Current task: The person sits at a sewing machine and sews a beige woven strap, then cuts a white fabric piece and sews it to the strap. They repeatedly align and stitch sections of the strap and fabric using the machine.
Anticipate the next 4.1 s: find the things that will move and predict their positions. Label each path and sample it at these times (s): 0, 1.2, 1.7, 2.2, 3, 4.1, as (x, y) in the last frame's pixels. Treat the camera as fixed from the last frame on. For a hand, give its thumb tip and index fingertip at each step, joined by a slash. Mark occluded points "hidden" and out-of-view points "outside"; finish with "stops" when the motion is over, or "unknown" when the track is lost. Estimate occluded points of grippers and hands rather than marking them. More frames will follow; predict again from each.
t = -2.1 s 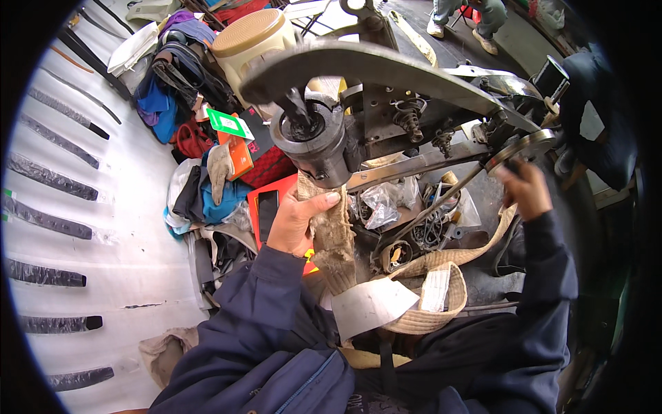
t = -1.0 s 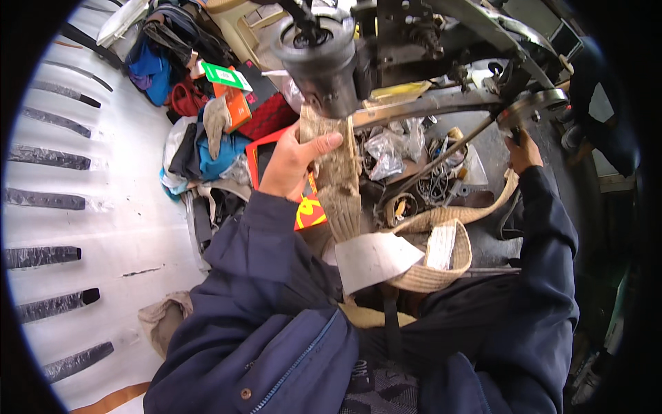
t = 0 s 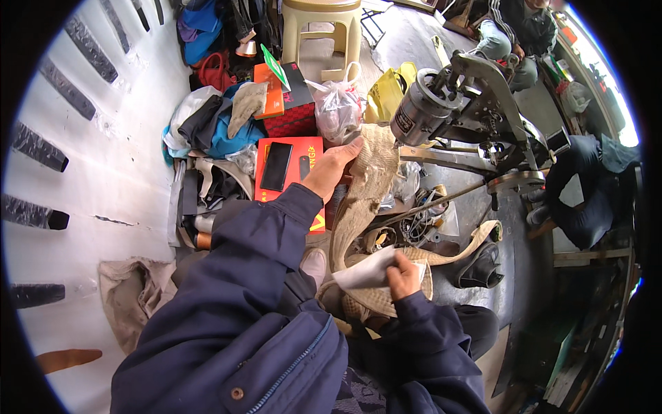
beige woven strap: (353, 219) (356, 216) (356, 216) (357, 243) stops
white fabric piece: (367, 270) (405, 215) (343, 237) (374, 174) (382, 185) (382, 190)
left hand: (357, 138)/(371, 148) (347, 184)/(354, 158) (317, 186)/(318, 187) (359, 137)/(353, 136) (365, 151)/(353, 145) (368, 151)/(350, 141)
right hand: (389, 267)/(385, 259) (401, 203)/(396, 206) (389, 195)/(387, 191) (399, 164)/(380, 165) (384, 163)/(370, 167) (374, 165)/(368, 165)

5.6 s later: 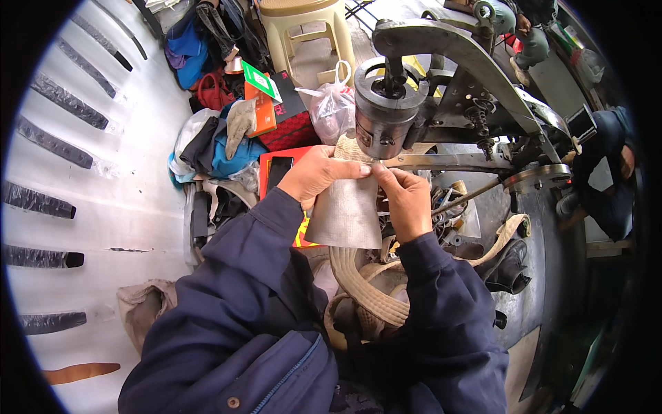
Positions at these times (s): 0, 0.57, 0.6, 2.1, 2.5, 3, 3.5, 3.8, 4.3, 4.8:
right hand: (377, 166)/(371, 181) (376, 173)/(372, 179) (376, 174)/(372, 179) (563, 185)/(561, 189) (508, 199)/(506, 202) (540, 193)/(542, 196) (561, 184)/(560, 187) (514, 201)/(518, 199) (378, 176)/(376, 191) (380, 166)/(376, 198)

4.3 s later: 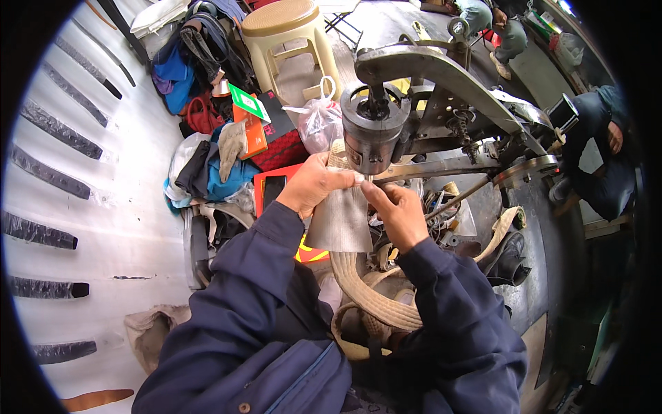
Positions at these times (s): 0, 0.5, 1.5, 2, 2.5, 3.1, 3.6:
right hand: (370, 189)/(370, 203) (371, 178)/(370, 209) (533, 176)/(534, 172) (549, 179)/(554, 170) (542, 177)/(546, 175) (546, 172)/(548, 170) (521, 179)/(523, 174)

